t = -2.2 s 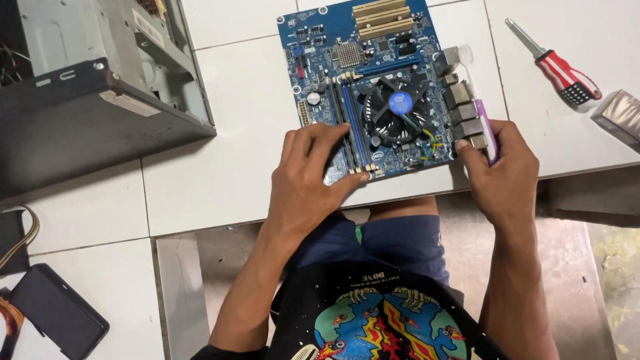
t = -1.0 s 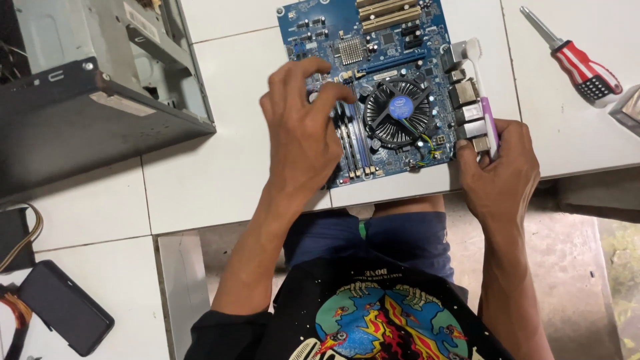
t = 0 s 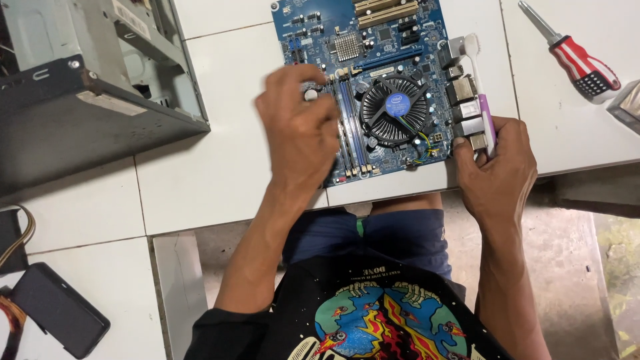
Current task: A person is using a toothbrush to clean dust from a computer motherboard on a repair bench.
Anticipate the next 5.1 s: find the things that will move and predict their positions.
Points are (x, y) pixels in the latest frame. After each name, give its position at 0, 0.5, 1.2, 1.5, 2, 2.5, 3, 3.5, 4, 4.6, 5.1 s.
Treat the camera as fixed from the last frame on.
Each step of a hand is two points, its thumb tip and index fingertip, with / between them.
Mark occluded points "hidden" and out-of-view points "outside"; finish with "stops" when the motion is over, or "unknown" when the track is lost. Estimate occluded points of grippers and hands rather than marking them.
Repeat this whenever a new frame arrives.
blue computer motherboard: (366, 82) (365, 83) (366, 83) (367, 82) (364, 84) (389, 87) (341, 65) (343, 82) (343, 78) (341, 83) (337, 82)
purple and white toothbrush: (482, 96) (482, 96) (481, 97) (482, 96) (501, 108) (514, 52) (527, 10) (429, 183) (433, 181) (417, 186) (377, 180)
left hand: (320, 111)/(329, 123) (328, 130)/(370, 89) (330, 128)/(371, 85) (296, 123)/(321, 109) (304, 143)/(305, 115) (296, 138)/(322, 105) (337, 150)/(322, 127) (338, 158)/(327, 133) (340, 157)/(329, 132) (337, 158)/(326, 133) (313, 158)/(302, 116)
right hand: (465, 141)/(479, 135) (465, 141)/(479, 134) (464, 142)/(480, 135) (463, 142)/(480, 135) (478, 142)/(490, 129) (511, 89)/(522, 60) (539, 3)/(537, 21) (437, 211)/(435, 184) (437, 211)/(438, 183) (416, 214)/(420, 186) (376, 210)/(371, 182)

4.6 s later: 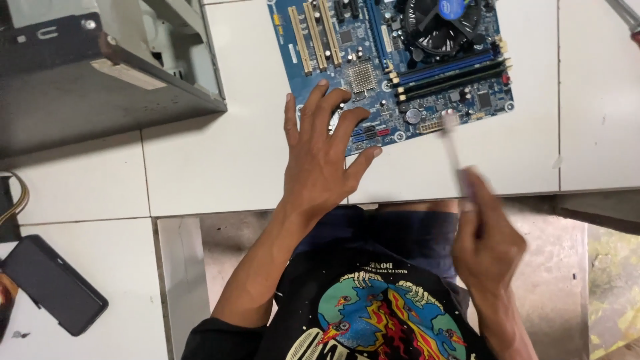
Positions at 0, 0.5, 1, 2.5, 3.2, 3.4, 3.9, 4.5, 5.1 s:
blue computer motherboard: (389, 58) (388, 57) (384, 60) (384, 56) (384, 55) (385, 56) (388, 52) (402, 45) (395, 47)
purple and white toothbrush: (461, 174) (417, 167) (382, 177) (375, 116) (374, 127) (372, 138) (385, 116) (392, 120) (385, 120)
left hand: (380, 143)/(366, 115) (354, 143)/(343, 95) (353, 146)/(323, 85) (351, 152)/(305, 88) (352, 152)/(304, 88) (351, 152)/(305, 88) (353, 152)/(308, 89) stops
right hand: (459, 204)/(464, 174) (414, 200)/(412, 170) (396, 205)/(391, 169) (428, 129)/(386, 113) (384, 164)/(375, 127) (373, 168)/(370, 134) (381, 155)/(383, 118) (394, 159)/(392, 123) (384, 155)/(384, 122)

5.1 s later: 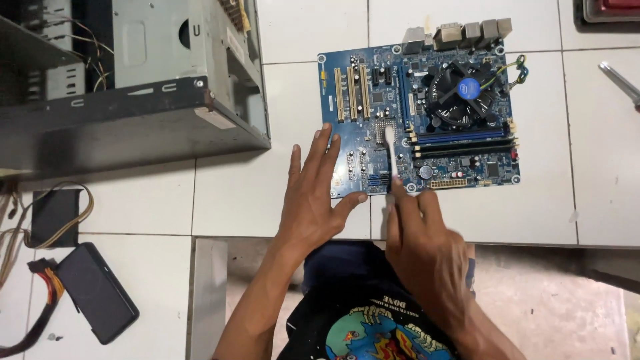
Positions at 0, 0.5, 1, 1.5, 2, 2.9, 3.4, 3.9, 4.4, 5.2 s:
purple and white toothbrush: (395, 174) (384, 162) (403, 174) (390, 165) (379, 168) (388, 227) (422, 227) (385, 226) (406, 188) (392, 169)
right hand: (391, 202)/(394, 175) (379, 194)/(383, 169) (402, 201)/(403, 179) (385, 198)/(388, 173) (373, 197)/(377, 176) (401, 250)/(394, 229) (424, 251)/(423, 239) (394, 243)/(385, 228) (429, 219)/(412, 191) (436, 180)/(402, 164)

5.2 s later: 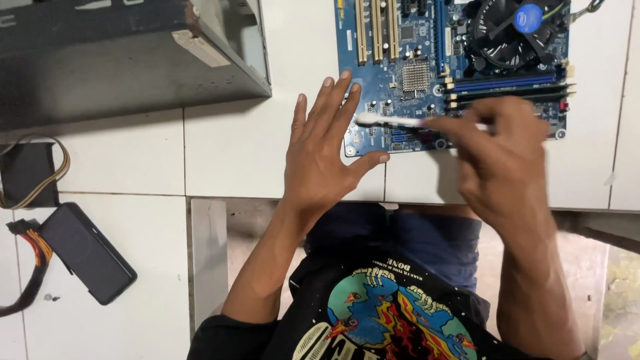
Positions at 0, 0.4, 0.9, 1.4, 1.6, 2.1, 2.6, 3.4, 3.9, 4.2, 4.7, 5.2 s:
blue computer motherboard: (451, 62) (452, 59) (454, 62) (452, 61) (455, 62) (458, 62) (458, 64) (463, 63) (459, 76) (461, 73) (463, 71) (475, 71)
purple and white toothbrush: (420, 123) (427, 117) (445, 142) (489, 172) (542, 185) (521, 142) (579, 161) (416, 204) (539, 124) (546, 120) (510, 153) (514, 160)
left hand: (388, 154)/(359, 88) (388, 153)/(359, 87) (389, 154)/(361, 89) (390, 154)/(363, 90) (391, 154)/(364, 90) (394, 155)/(367, 90) (395, 155)/(369, 90) outside (373, 76)/(334, 103) (383, 115)/(354, 148) (385, 112)/(357, 147) (396, 107)/(360, 140)
right hand: (472, 136)/(435, 117) (479, 139)/(444, 116) (486, 161)/(468, 141) (522, 195)/(504, 172) (567, 193)/(563, 176) (567, 174)/(547, 146) (622, 177)/(610, 153) (423, 185)/(436, 155) (549, 117)/(569, 92) (560, 143)/(558, 126) (518, 167)/(526, 136) (516, 183)/(526, 155)

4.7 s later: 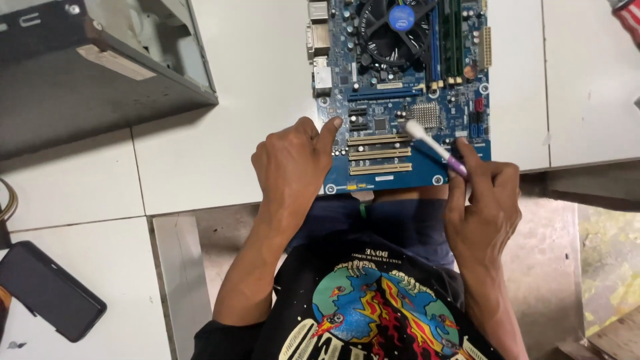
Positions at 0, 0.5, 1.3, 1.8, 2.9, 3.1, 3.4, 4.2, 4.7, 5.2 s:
purple and white toothbrush: (450, 160) (453, 167) (410, 197) (412, 182) (402, 190) (385, 188) (383, 200) (443, 181) (423, 157) (382, 183)
left hand: (335, 124)/(309, 159) (344, 120)/(312, 152) (368, 201)/(357, 109) (369, 201)/(354, 112) stops
right hand: (459, 172)/(463, 145) (456, 188)/(462, 162) (405, 242)/(408, 209) (406, 227)/(401, 199) (408, 231)/(411, 201) (398, 225)/(398, 195) (401, 232)/(395, 209) (485, 208)/(455, 183) (479, 177)/(433, 155) (406, 198)/(396, 186)

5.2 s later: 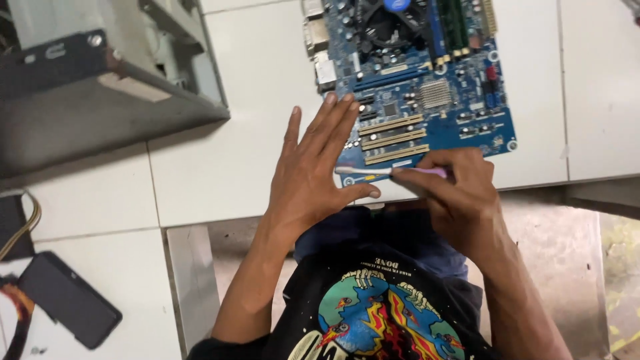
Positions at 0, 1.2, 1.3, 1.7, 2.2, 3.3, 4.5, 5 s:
purple and white toothbrush: (394, 171) (451, 173) (468, 193) (528, 181) (495, 152) (534, 158) (457, 143) (465, 129)
left hand: (381, 191)/(356, 107) (382, 186)/(357, 106) (382, 186)/(358, 108) (381, 187)/(357, 109) (383, 183)/(358, 109) stops
right hand: (420, 183)/(409, 172) (457, 209)/(459, 177) (483, 222)/(483, 192) (554, 193)/(549, 170) (503, 184)/(507, 156) (528, 184)/(533, 162) (469, 161)/(466, 141) (466, 160)/(460, 139)

